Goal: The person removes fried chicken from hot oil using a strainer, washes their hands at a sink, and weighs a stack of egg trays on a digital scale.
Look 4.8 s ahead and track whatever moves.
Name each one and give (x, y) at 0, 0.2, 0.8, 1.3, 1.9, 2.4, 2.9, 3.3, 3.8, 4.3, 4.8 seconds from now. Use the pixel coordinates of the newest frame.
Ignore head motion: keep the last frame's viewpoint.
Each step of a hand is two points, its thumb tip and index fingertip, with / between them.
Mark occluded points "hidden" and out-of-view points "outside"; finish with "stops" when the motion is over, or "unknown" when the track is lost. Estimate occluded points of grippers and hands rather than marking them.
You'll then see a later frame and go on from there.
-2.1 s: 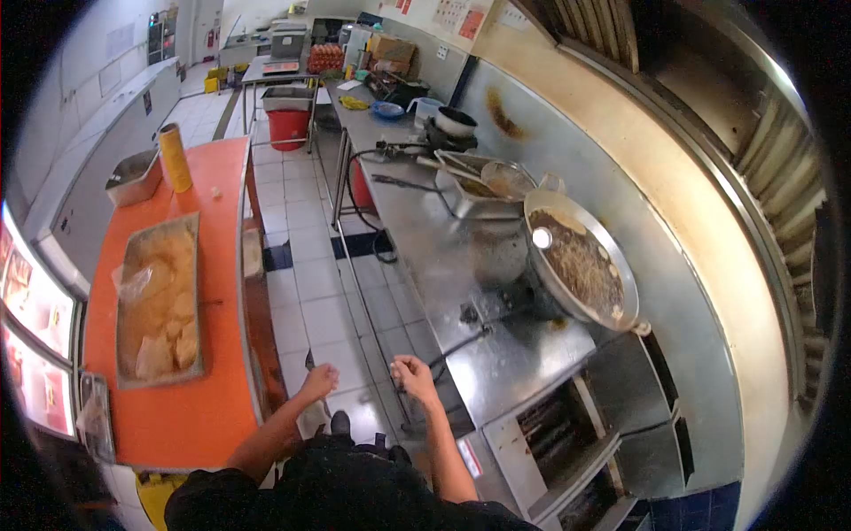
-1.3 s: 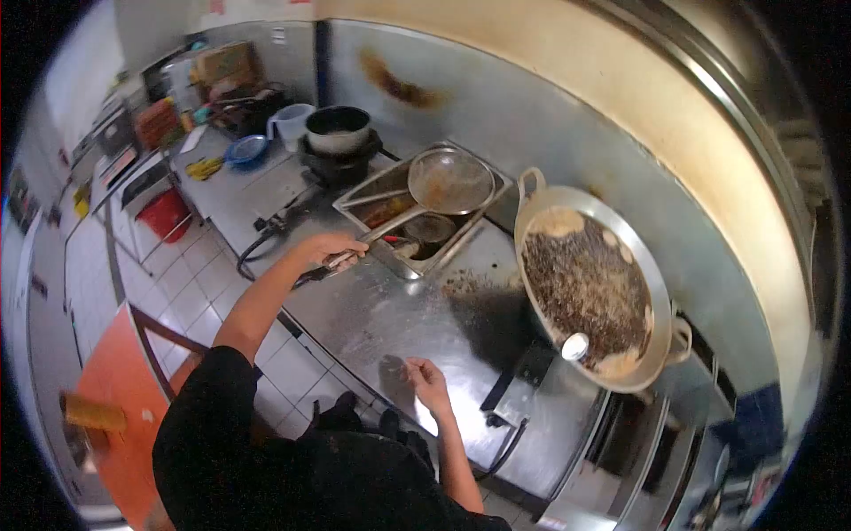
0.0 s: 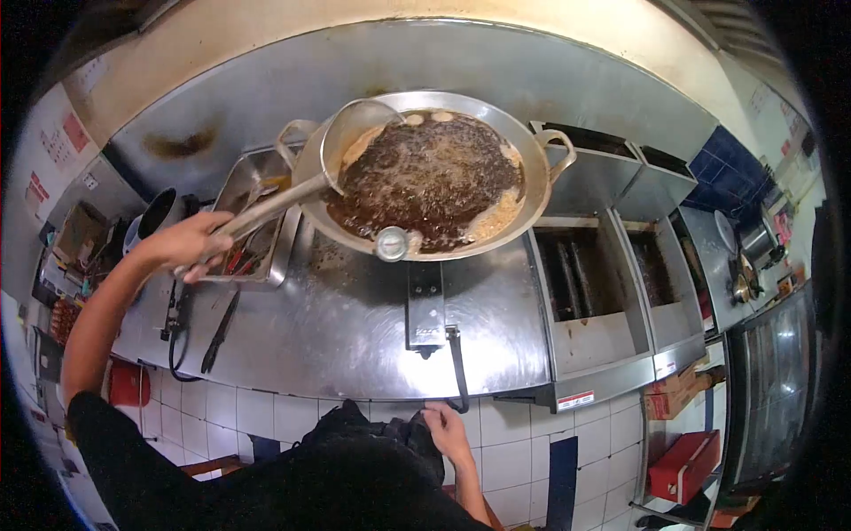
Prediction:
large long-handled metal strainer: (363, 143) (389, 154) (449, 155) (425, 123) (354, 126) (407, 173) (439, 170) (446, 167) (439, 145) (397, 132) (392, 123)
batch of fried chicken pieces: hidden (433, 191) (443, 161) (401, 122) (303, 135) (388, 171) (416, 166) (417, 161) (408, 144) (351, 132) (323, 131)
left hand: (230, 243)/(238, 234) (262, 237)/(268, 237) (311, 233)/(320, 234) (292, 225)/(302, 220) (206, 214)/(215, 206) (228, 242)/(244, 236) (267, 257)/(274, 251) (285, 260)/(290, 253) (305, 254)/(313, 245) (269, 280)/(276, 268) (237, 265)/(247, 257)
right hand: (425, 411)/(427, 405) (448, 417)/(448, 412) (431, 404)/(432, 398) (404, 402)/(408, 395) (358, 396)/(366, 388) (408, 407)/(413, 401) (416, 408)/(420, 402) (410, 411)/(415, 404) (384, 397)/(391, 389) (277, 246)/(275, 252) (256, 234)/(251, 240)

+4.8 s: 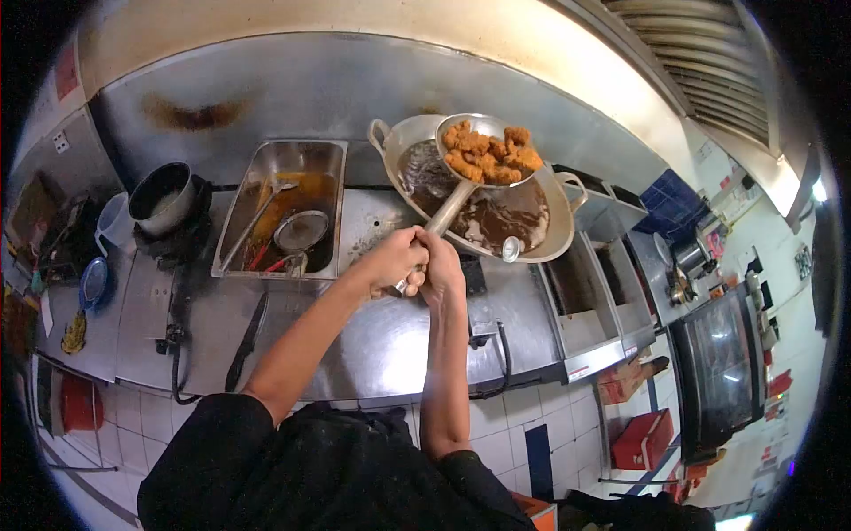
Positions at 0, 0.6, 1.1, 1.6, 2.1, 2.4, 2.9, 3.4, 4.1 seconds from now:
large long-handled metal strainer: (485, 151) (488, 113) (323, 95) (277, 159) (279, 167) (283, 171) (286, 174) (290, 174) (297, 174)
batch of fried chicken pieces: (489, 153) (488, 112) (321, 97) (274, 160) (277, 168) (281, 172) (284, 175) (290, 175) (302, 174)
small fine-mesh skimmer: (302, 231) (302, 231) (302, 231) (302, 231) (302, 226) (315, 236) (343, 216) (496, 131) (519, 217)
left hand: (428, 255)/(435, 248) (383, 241)/(395, 231) (235, 251)/(241, 242) (248, 269)/(247, 265) (259, 286)/(258, 273) (266, 290)/(264, 279) (273, 288)/(268, 285) (275, 288)/(272, 285) (277, 283)/(276, 282)
right hand: (424, 228)/(412, 232) (384, 202)/(374, 213) (229, 217)/(223, 235) (239, 252)/(239, 263) (292, 277)/(294, 287) (317, 301)/(322, 307) (345, 318)/(350, 321) (515, 247)/(515, 242) (564, 241)/(572, 237)

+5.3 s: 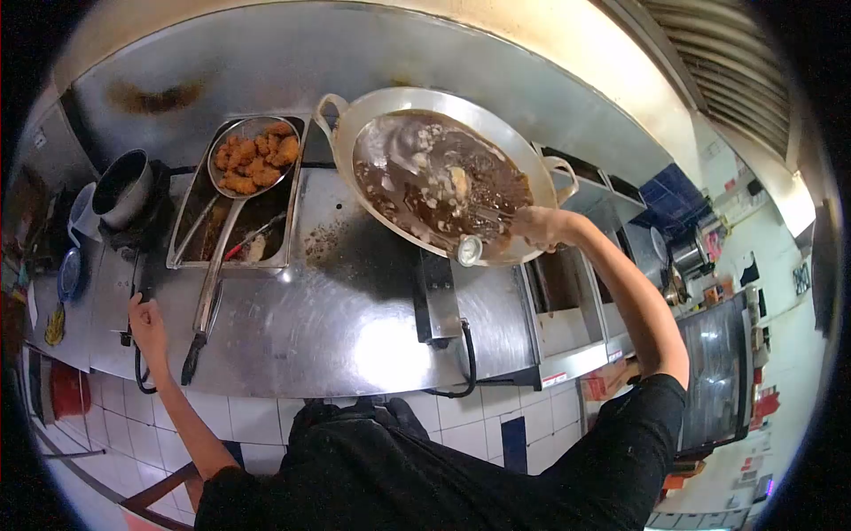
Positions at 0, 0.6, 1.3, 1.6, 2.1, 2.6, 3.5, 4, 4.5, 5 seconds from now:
small fine-mesh skimmer: (441, 190) (374, 151) (398, 119) (432, 159) (437, 160) (444, 159) (435, 152) (442, 156) (439, 166) (419, 172)
black gas burner knob: (440, 344) (440, 344) (440, 344) (440, 344) (441, 343) (443, 344) (439, 343) (444, 343) (449, 351) (457, 362)
left hand: (152, 301)/(143, 291) (405, 221)/(415, 225) (386, 181)/(388, 186) (371, 182)/(375, 184) (363, 172)/(368, 180) (357, 174)/(366, 180) (356, 155)/(365, 161) (358, 172)/(368, 176) (352, 176)/(363, 180) (339, 193)/(351, 197)
right hand: (515, 234)/(515, 233) (426, 208)/(429, 224) (380, 203)/(367, 208) (439, 351)/(428, 367) (453, 338)/(443, 343) (440, 341)/(446, 350) (446, 339)/(438, 343) (441, 341)/(441, 350) (469, 335)/(477, 338) (465, 257)/(469, 237)

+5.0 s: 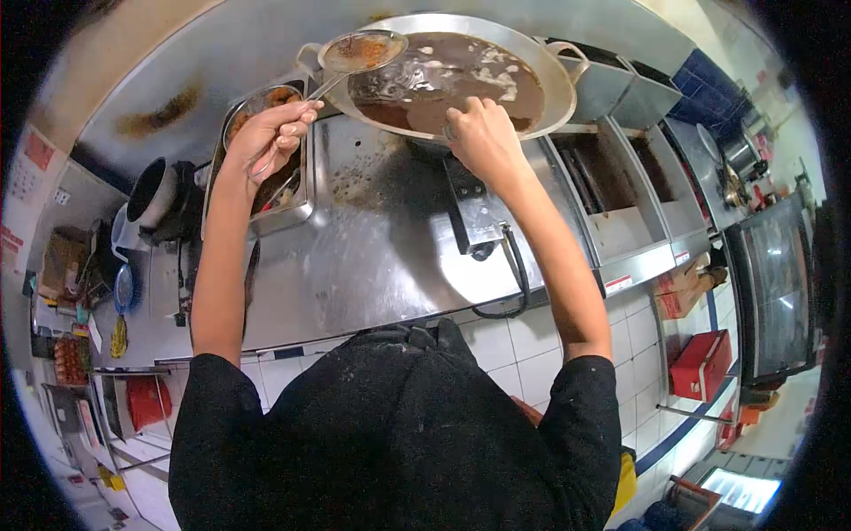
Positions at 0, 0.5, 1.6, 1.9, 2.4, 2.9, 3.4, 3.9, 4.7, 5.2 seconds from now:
small fine-mesh skimmer: (362, 52) (378, 57) (396, 79) (395, 77) (393, 67) (374, 36) (222, 79) (257, 165) (353, 22) (437, 62)
left hand: (301, 98)/(318, 101) (291, 103)/(311, 104) (307, 93)/(333, 99) (310, 88)/(337, 96) (301, 94)/(326, 95) (309, 105)/(321, 101) (218, 188)/(227, 181) (276, 280)/(266, 257) (288, 85)/(294, 68) (365, 96)/(377, 89)
right hand: (461, 133)/(457, 111) (494, 250)/(479, 264) (494, 250)/(486, 258) (494, 255)/(495, 261) (493, 252)/(497, 258) (484, 250)/(492, 249) (460, 291)/(464, 289) (438, 281)/(444, 277) (477, 289)/(480, 288) (508, 314)/(511, 313)

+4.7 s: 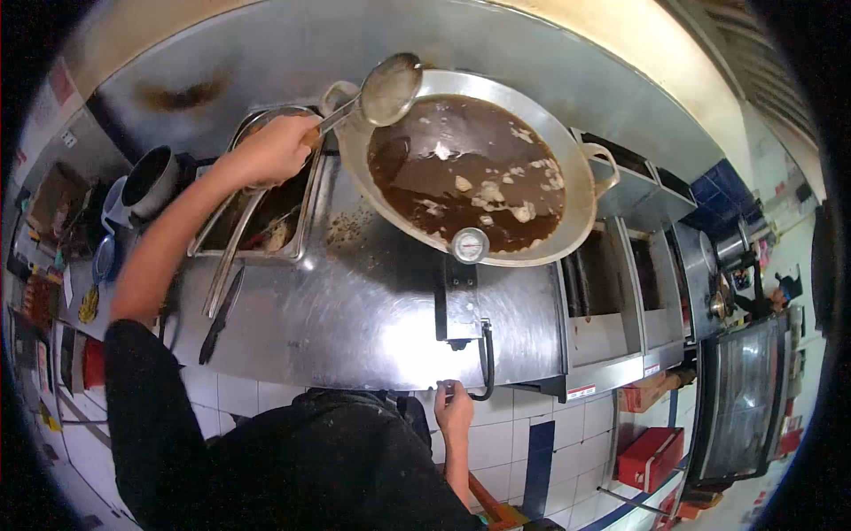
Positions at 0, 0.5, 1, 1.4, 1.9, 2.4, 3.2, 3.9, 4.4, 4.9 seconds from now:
small fine-mesh skimmer: (391, 90) (468, 158) (556, 201) (580, 195) (431, 110) (498, 205) (571, 197) (489, 121) (436, 109) (396, 104)
left hand: (303, 148)/(315, 126) (382, 186)/(396, 173) (466, 203)/(482, 190) (485, 199)/(495, 182) (344, 140)/(359, 129) (392, 203)/(409, 188) (480, 199)/(489, 186) (402, 150)/(404, 132) (353, 146)/(360, 131) (336, 144)/(340, 140)
right hand: (443, 384)/(447, 382) (467, 409)/(471, 407) (479, 412)/(483, 410) (478, 414)/(482, 412) (475, 405)/(479, 403) (479, 416)/(483, 413) (483, 422)/(487, 420) (462, 265)/(473, 232) (477, 259)/(480, 227) (466, 386)/(471, 377)

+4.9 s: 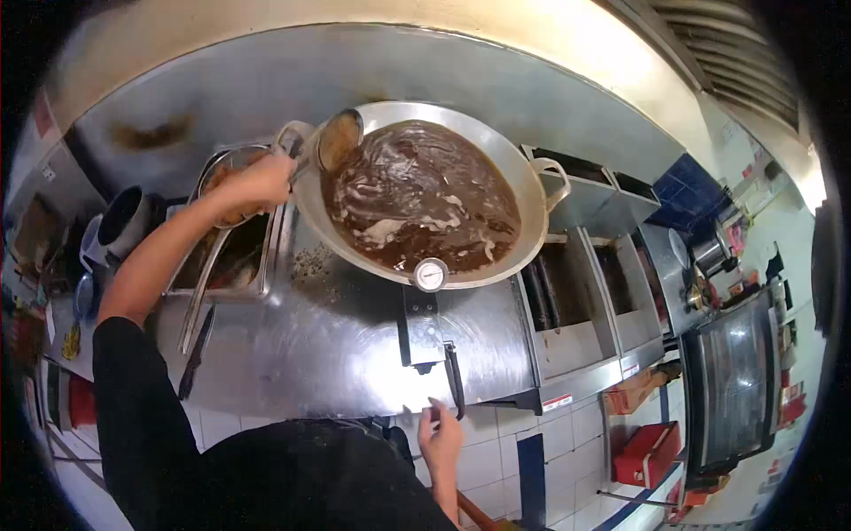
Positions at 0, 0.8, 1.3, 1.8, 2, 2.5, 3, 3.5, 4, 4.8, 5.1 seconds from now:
small fine-mesh skimmer: (339, 141) (485, 186) (503, 179) (488, 141) (417, 111) (414, 147) (481, 174) (497, 188) (491, 171) (304, 182) (281, 176)
left hand: (286, 184)/(290, 180) (437, 207)/(439, 193) (449, 200)/(453, 196) (422, 169)/(426, 159) (361, 145)/(365, 133) (360, 184)/(365, 182) (436, 199)/(435, 202) (447, 206)/(454, 205) (430, 204)/(435, 186) (259, 258)/(267, 234) (237, 276)/(245, 247)
right hand: (430, 408)/(434, 398) (455, 425)/(462, 417) (460, 430)/(466, 421) (458, 423)/(463, 415) (456, 417)/(461, 409) (459, 419)/(464, 412) (465, 430)/(469, 422) (457, 446)/(462, 438) (448, 450)/(453, 443) (396, 422)/(399, 412) (393, 418)/(394, 408)

